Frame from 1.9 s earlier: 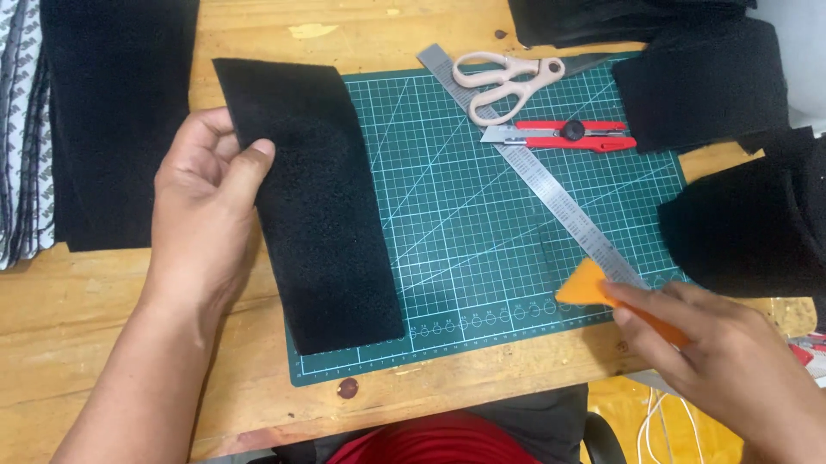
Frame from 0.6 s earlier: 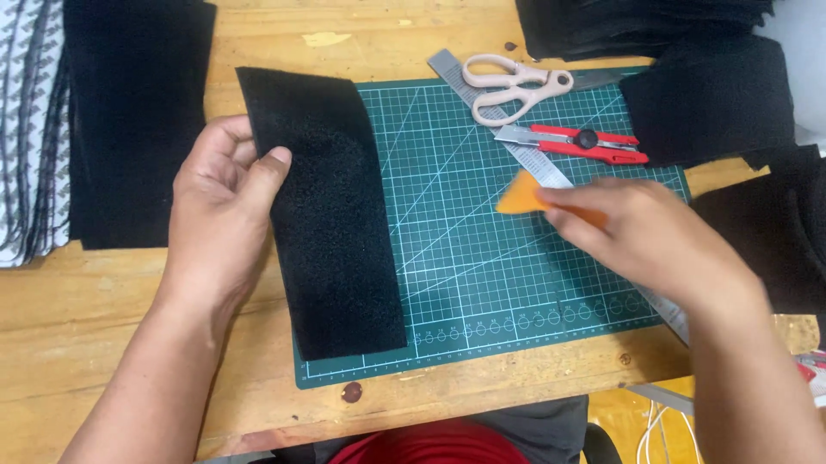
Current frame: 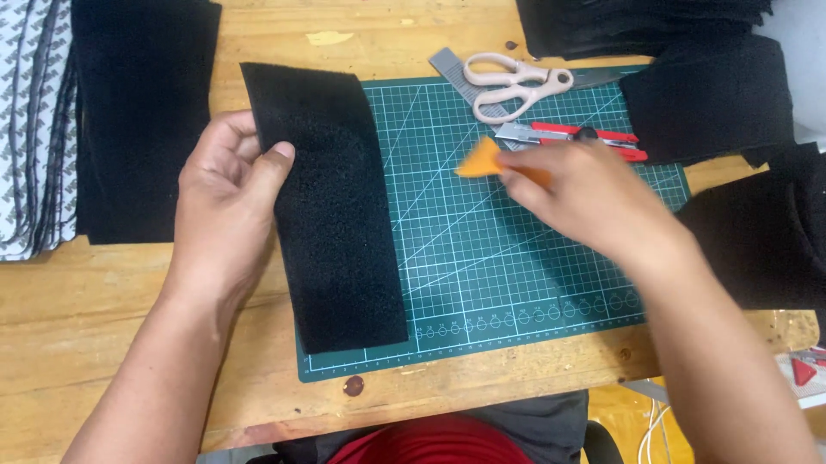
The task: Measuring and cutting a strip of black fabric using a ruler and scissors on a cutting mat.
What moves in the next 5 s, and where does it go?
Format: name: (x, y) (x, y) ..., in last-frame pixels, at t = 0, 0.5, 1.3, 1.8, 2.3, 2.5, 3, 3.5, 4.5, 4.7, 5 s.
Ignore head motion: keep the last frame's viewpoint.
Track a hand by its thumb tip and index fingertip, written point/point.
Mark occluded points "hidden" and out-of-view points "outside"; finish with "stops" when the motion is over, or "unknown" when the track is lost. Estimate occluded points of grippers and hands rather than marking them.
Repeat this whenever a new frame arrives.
black fabric strip: (333, 209) (334, 207) (323, 203) (321, 200) (307, 185) (309, 190) (300, 182) (304, 184) (305, 186) (295, 181) (281, 173)
orange plastic scraper: (506, 165) (553, 228) (458, 205) (450, 223) (433, 282) (387, 185) (450, 140) (450, 129) (427, 192) (367, 86) (401, 185)
left hand: (288, 147)/(284, 125) (292, 145)/(291, 125) (278, 140)/(269, 121) (274, 137)/(269, 117) (252, 127)/(241, 111) (255, 130)/(245, 115) (244, 124)/(234, 104) (248, 125)/(239, 108) (250, 125)/(241, 112) (238, 122)/(228, 100) (214, 115)/(201, 96)
right hand: (506, 180)/(499, 161) (563, 247)/(547, 221) (460, 220)/(452, 196) (452, 240)/(444, 218) (435, 305)/(428, 274) (376, 200)/(377, 187) (452, 147)/(449, 143) (449, 135)/(446, 130) (427, 203)/(430, 189) (368, 95)/(376, 81) (393, 190)/(390, 184)

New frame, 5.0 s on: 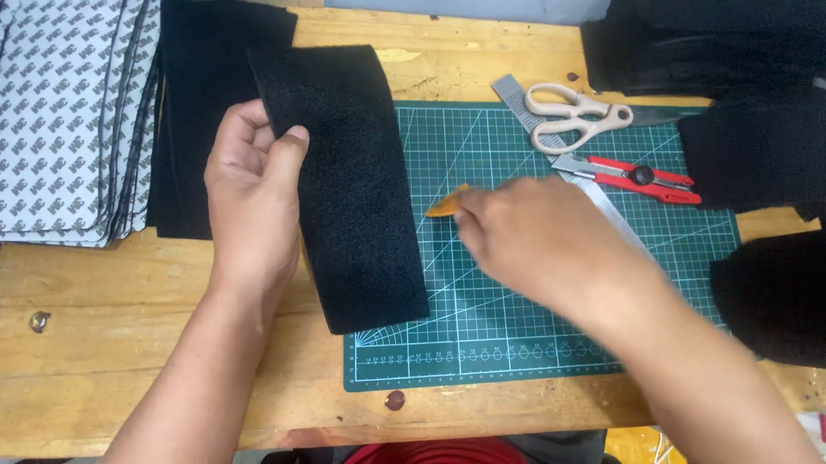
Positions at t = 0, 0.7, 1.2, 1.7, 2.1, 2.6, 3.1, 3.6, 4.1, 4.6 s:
black fabric strip: (352, 188) (331, 174) (320, 165) (319, 162) (313, 158) (219, 117) (208, 122) (228, 118) (252, 116) (333, 155)
orange plastic scraper: (462, 209) (400, 103) (406, 128) (394, 106) (400, 142) (441, 287) (399, 286) (404, 68) (446, 195) (472, 137)
left hand: (299, 130)/(291, 111) (273, 122)/(259, 106) (265, 122)/(256, 103) (263, 125)/(253, 101) (260, 124)/(246, 102) (145, 92)/(116, 126) (127, 94)/(107, 88) (158, 96)/(136, 67) (186, 103)/(173, 83) (262, 124)/(259, 102)
right hand: (457, 215)/(449, 206) (394, 111)/(404, 111) (404, 140)/(402, 123) (383, 117)/(391, 123) (398, 166)/(389, 130) (453, 300)/(470, 297) (407, 289)/(406, 289) (405, 65)/(404, 70) (452, 199)/(438, 202) (476, 160)/(462, 143)

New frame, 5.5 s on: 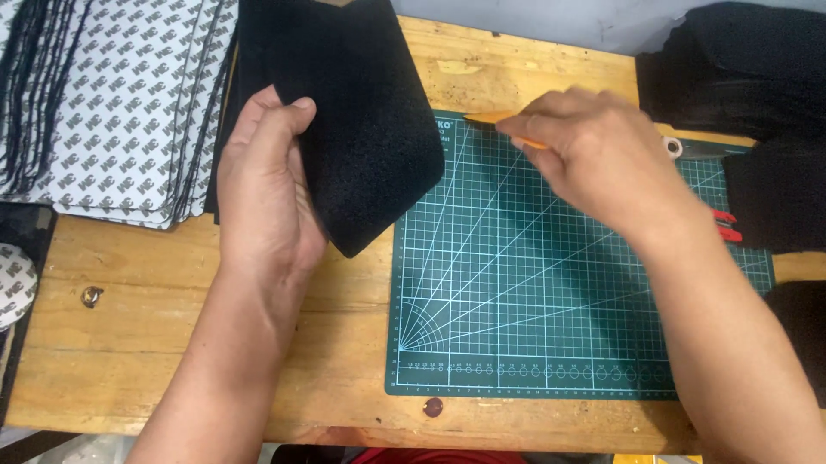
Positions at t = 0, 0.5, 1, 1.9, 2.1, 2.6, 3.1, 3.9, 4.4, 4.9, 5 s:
black fabric strip: (361, 126) (357, 124) (355, 123) (373, 134) (373, 134) (376, 138) (368, 135) (381, 143) (389, 148) (401, 155) (405, 156)
orange plastic scraper: (508, 128) (478, 85) (459, 59) (529, 69) (589, 87) (516, 58) (464, 56) (493, 32) (464, 44) (541, 46) (520, 61)
left hand: (310, 111)/(295, 92) (306, 111)/(293, 90) (300, 108)/(286, 86) (322, 118)/(313, 97) (325, 116)/(315, 100) (325, 121)/(313, 107) (315, 120)/(304, 97) (332, 122)/(322, 107) (340, 125)/(332, 110) (356, 133)/(348, 124) (358, 134)/(350, 124)
right hand: (520, 142)/(503, 127) (493, 102)/(468, 97) (477, 69)/(462, 54) (549, 70)/(533, 64) (615, 93)/(594, 80) (549, 57)/(525, 55) (485, 51)/(472, 53) (508, 22)/(501, 25) (466, 37)/(502, 62) (561, 58)/(554, 44) (554, 93)/(530, 58)

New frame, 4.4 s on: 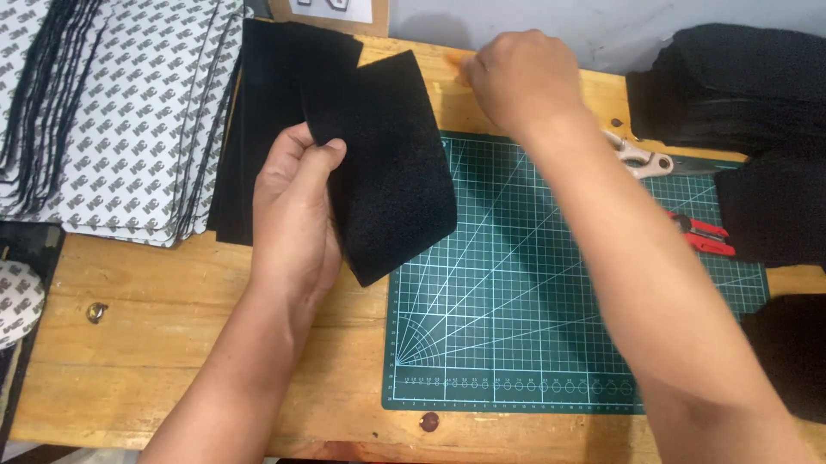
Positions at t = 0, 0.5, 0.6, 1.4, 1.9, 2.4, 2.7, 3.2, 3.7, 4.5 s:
black fabric strip: (386, 168) (398, 174) (401, 175) (490, 285) (474, 295) (471, 291) (467, 282) (472, 309) (478, 305) (473, 301)
orange plastic scraper: (461, 63) (534, 67) (514, 81) (573, 217) stops
scissors with pale pink handles: (648, 161) (648, 161) (648, 161) (648, 161) (648, 161) (648, 161) (648, 161) (625, 161) (631, 169) (686, 194)
left hand: (339, 146)/(331, 132) (354, 154)/(347, 145) (356, 154)/(349, 146) (459, 216)/(457, 198) (468, 295)/(473, 237) (481, 245)/(461, 182) (466, 226)/(468, 158) (472, 215)/(494, 204) (463, 202)/(461, 182) (453, 185)/(437, 184)
right hand: (462, 57)/(497, 81) (553, 79)/(546, 65) (546, 112)/(523, 79) (521, 331)/(547, 246) (495, 368)/(492, 314) (681, 228)/(678, 196) (656, 167)/(673, 140) (617, 157)/(651, 146) (613, 168)/(689, 143) (704, 202)/(693, 208)

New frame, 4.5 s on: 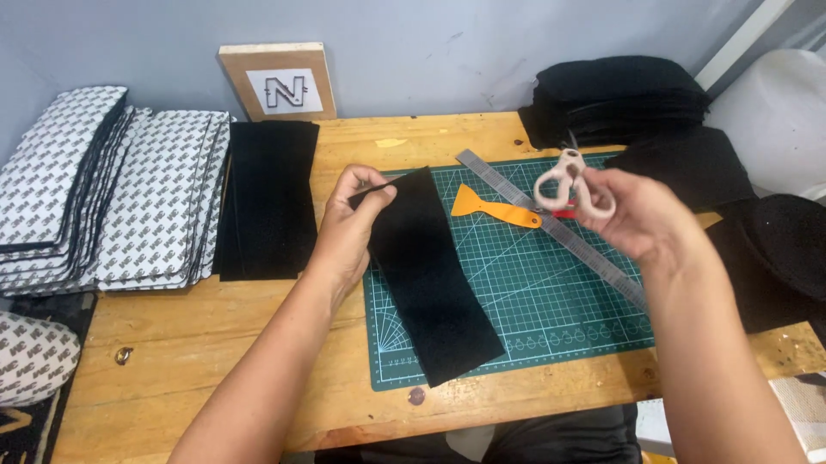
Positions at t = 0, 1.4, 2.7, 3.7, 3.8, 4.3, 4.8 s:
scissors with pale pink handles: (572, 173) (485, 158) (470, 168) (450, 213) stops
left hand: (391, 191)/(378, 190) (427, 188)/(414, 181) (409, 191)/(402, 188) (420, 192)/(418, 193) stops
right hand: (585, 175)/(579, 181) (523, 193)/(467, 165) (492, 195)/(450, 189) (453, 265)/(435, 216) (451, 266)/(436, 212) (451, 262)/(440, 203) (449, 260)/(440, 204)

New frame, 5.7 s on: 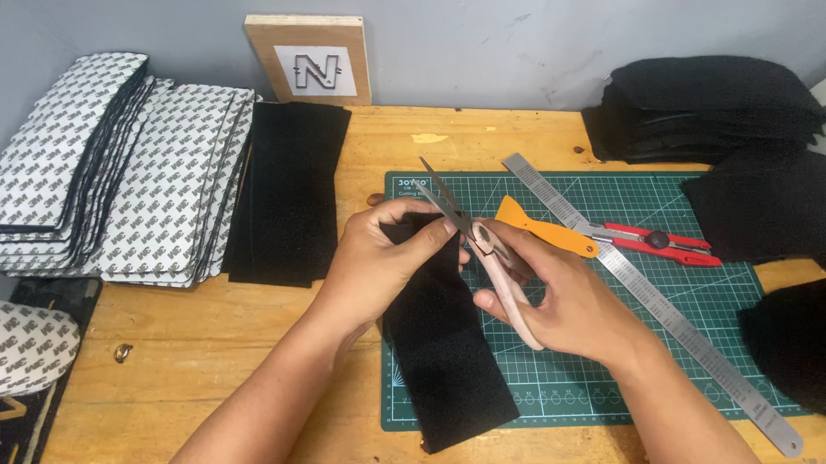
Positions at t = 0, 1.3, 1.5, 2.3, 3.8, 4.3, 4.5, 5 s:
right hand: (479, 296)/(468, 229) (481, 302)/(467, 250) (480, 302)/(467, 250) (479, 296)/(463, 245) (477, 297)/(461, 244) (477, 295)/(462, 242) (478, 294)/(465, 239) (481, 297)/(463, 249)

